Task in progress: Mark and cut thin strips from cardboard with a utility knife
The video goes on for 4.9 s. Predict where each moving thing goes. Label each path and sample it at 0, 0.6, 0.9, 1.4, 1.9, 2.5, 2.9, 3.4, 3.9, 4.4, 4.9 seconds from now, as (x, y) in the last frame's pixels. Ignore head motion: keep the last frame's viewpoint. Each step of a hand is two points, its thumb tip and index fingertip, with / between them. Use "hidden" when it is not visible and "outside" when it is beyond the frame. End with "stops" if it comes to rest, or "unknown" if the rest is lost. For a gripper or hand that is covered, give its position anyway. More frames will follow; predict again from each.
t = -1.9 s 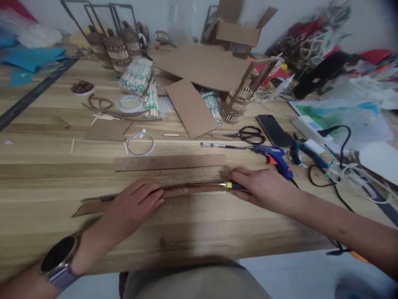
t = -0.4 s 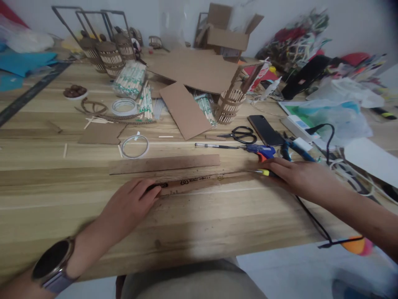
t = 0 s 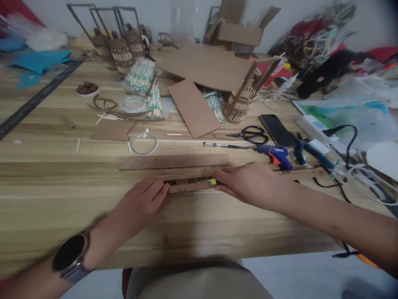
black and yellow utility knife: (217, 183) (188, 182) (207, 180) (251, 176) (185, 182) (178, 182) (221, 180) (187, 178) (172, 183) (175, 184) (210, 178)
long wide cardboard strip: (199, 186) (183, 189) (193, 186) (207, 183) (181, 188) (178, 189) (206, 186) (185, 191) (174, 193) (178, 192) (204, 190)
left hand: (159, 193)/(167, 188) (160, 194)/(168, 188) (156, 193)/(167, 188) (146, 197)/(167, 188) (148, 199)/(163, 192) (149, 199)/(164, 192) (143, 201)/(163, 193) (152, 199)/(164, 192) (152, 199)/(161, 193) (152, 199)/(162, 192) (144, 204)/(160, 193)
right hand: (217, 184)/(221, 181) (207, 180)/(201, 182) (224, 176)/(216, 180) (256, 175)/(253, 176) (198, 180)/(195, 181) (201, 178)/(195, 184) (242, 174)/(231, 180) (195, 180)/(197, 179) (193, 181)/(188, 185) (197, 182)/(191, 187) (219, 179)/(219, 181)

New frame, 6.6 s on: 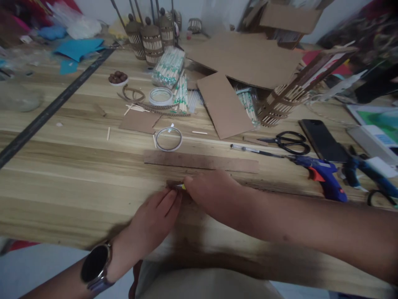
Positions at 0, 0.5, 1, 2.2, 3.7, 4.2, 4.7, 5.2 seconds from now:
black and yellow utility knife: (183, 186) (181, 186) hidden (230, 165) stops
long wide cardboard strip: (264, 188) (266, 189) (281, 191) (267, 196) hidden hidden (207, 143) (207, 143)
long thin printed cardboard strip: hidden hidden hidden hidden (232, 198) (218, 186) (226, 154) (202, 160)
left hand: (164, 206)/(181, 196) (164, 207)/(181, 197) (162, 206)/(179, 197) (168, 184)/(165, 177) unknown

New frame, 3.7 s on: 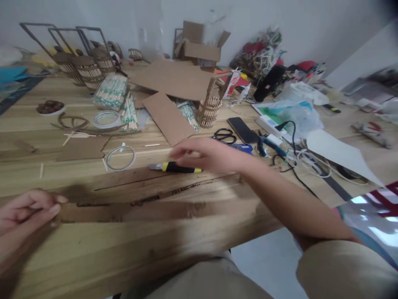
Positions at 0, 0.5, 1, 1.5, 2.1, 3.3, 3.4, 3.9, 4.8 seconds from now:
long thin printed cardboard strip: (177, 192) (182, 189) (172, 158) (152, 169) (142, 164) (161, 142) (162, 145) (161, 150) (167, 143)
short cardboard offcut: hidden hidden hidden hidden (185, 171) (204, 146) (203, 142) (233, 135) (222, 124)
right hand: (179, 162)/(173, 162) (250, 179)/(243, 174) (219, 190)/(223, 197) (166, 191)/(171, 186) (172, 185)/(175, 178) (205, 145)/(196, 152) (204, 145)/(199, 149) (233, 142)/(236, 140) (176, 172)/(175, 180)

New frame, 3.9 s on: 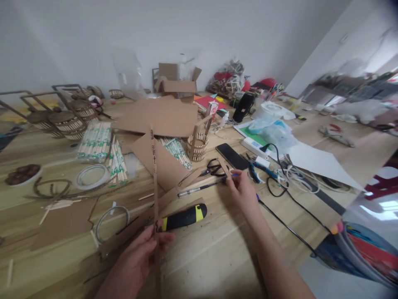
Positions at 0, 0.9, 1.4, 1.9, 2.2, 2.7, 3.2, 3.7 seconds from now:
long thin printed cardboard strip: (156, 203) (162, 196) (162, 196) (164, 198) (165, 196) (168, 193) (169, 192) (157, 195)
short cardboard offcut: (225, 167) (212, 160) stops
left hand: (161, 238)/(163, 226) (177, 242)/(175, 234) (175, 241)/(175, 231) (178, 257)/(185, 237) (181, 261)/(181, 238) (174, 249)/(173, 244) (181, 256)/(180, 244) (173, 255)/(167, 241)
right hand: (227, 178)/(228, 173) (177, 235)/(178, 244) (169, 265)/(178, 263) (171, 255)/(180, 255) (172, 253)/(179, 252) (177, 240)/(184, 245) (184, 246)/(181, 254) (178, 254)/(173, 256)

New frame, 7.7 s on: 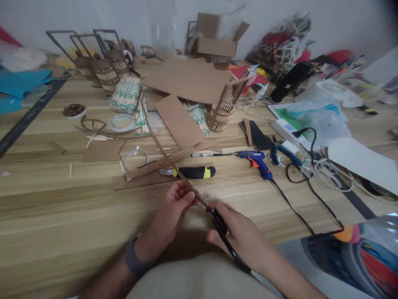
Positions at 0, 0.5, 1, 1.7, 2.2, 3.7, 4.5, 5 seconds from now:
long thin printed cardboard strip: (164, 153) (164, 153) (174, 147) (180, 139) (172, 139) (174, 142) (168, 145) (175, 139)
black scissors: (220, 224) (219, 222) (233, 188) stops
left hand: (199, 194)/(191, 188) (200, 193)/(193, 187) (191, 192)/(188, 186) (183, 190)/(186, 185) (184, 192)/(182, 191) (178, 196)/(183, 198) (182, 199)/(185, 195) (181, 192)/(190, 184)
right hand: (199, 232)/(205, 215) (198, 228)/(209, 221) (234, 191)/(232, 181) (186, 188)/(178, 180) (187, 189)/(183, 189) (190, 193)/(186, 195) (193, 192)/(190, 194) (184, 196)/(176, 196)

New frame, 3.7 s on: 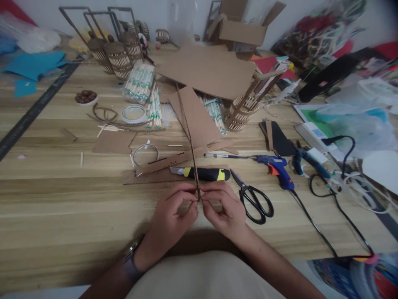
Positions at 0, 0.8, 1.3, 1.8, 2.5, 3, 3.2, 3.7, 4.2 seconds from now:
left hand: (191, 200)/(197, 203) (194, 203)/(198, 200) (193, 195)/(202, 187) (194, 199)/(205, 193) (195, 196)/(203, 189) (198, 195)/(203, 189) (199, 196)/(205, 191) (201, 194)/(205, 186) (202, 195)/(206, 188)
right hand: (204, 199)/(201, 201) (208, 198)/(206, 202) (197, 200)/(189, 200) (202, 196)/(197, 199) (202, 196)/(197, 197) stops

